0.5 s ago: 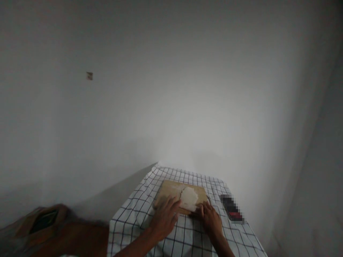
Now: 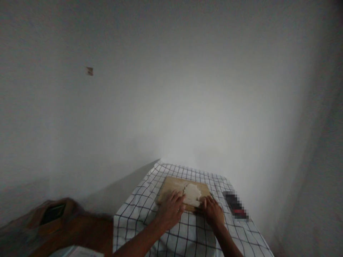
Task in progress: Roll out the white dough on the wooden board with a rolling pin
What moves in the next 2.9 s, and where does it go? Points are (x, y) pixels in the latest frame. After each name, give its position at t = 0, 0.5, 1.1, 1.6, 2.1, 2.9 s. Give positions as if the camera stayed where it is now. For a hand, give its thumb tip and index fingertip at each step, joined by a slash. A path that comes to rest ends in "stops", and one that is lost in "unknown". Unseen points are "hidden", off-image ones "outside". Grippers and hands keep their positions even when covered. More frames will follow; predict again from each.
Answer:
wooden rolling pin: (189, 204) (191, 200) (192, 196) (193, 192) (194, 188) (194, 192)
left hand: (182, 206)/(186, 196) (185, 200)/(188, 194) (187, 193)/(189, 190) (188, 186)/(189, 185) (191, 180)/(190, 179) (190, 186)/(190, 184)

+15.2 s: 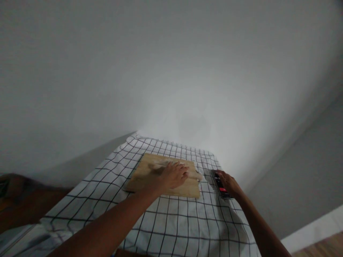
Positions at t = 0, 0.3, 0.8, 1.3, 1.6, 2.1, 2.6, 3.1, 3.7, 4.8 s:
wooden rolling pin: (177, 171) (179, 166) (176, 160) (178, 166) (178, 172) (177, 163) (177, 167) (177, 173) (178, 164) (179, 178)
left hand: (187, 174)/(189, 170) (185, 166)/(185, 166) (185, 155)/(183, 157) (187, 166)/(186, 164) (189, 178)/(189, 169) (184, 165)/(187, 162) unknown
right hand: (218, 174)/(214, 173) (236, 181)/(230, 181) (241, 182)/(233, 189) (236, 181)/(229, 185) (237, 185)/(233, 195) (239, 186)/(233, 192) (236, 189)/(232, 196) (237, 181)/(231, 184) (233, 183)/(228, 187) (235, 183)/(230, 186)

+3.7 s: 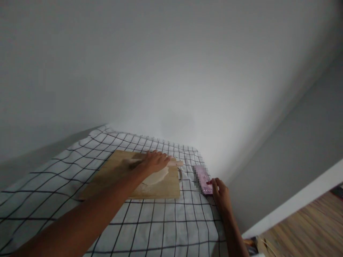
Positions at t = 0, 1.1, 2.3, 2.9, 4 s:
wooden rolling pin: (158, 161) (157, 177) (159, 159) (153, 183) (161, 163)
left hand: (166, 161)/(169, 159) (168, 186)/(173, 176) (167, 157)/(167, 157) (162, 194)/(171, 181) (164, 153)/(162, 153)
right hand: (215, 179)/(210, 183) (217, 179)/(212, 182) (216, 178)/(211, 178) (184, 174)/(179, 171) (172, 155)/(173, 152)

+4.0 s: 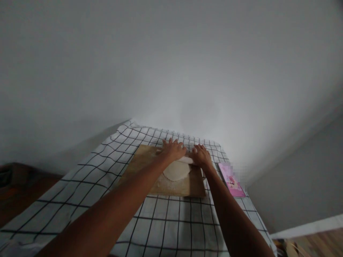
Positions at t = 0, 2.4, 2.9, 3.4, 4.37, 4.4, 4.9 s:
wooden rolling pin: (182, 157) (180, 160) (181, 169) (180, 154) (181, 171) (181, 171) (179, 158)
left hand: (185, 148)/(182, 147) (183, 157)/(183, 155) (184, 168)/(186, 160) (181, 153)/(182, 153) (185, 172)/(188, 164) (185, 172)/(188, 164) (182, 155)/(182, 154)
right hand: (193, 149)/(193, 146) (242, 167)/(234, 166) (242, 167)/(233, 167) (242, 167)/(233, 167) (242, 168)/(236, 166) (243, 168)/(236, 166) (244, 170)/(232, 169)

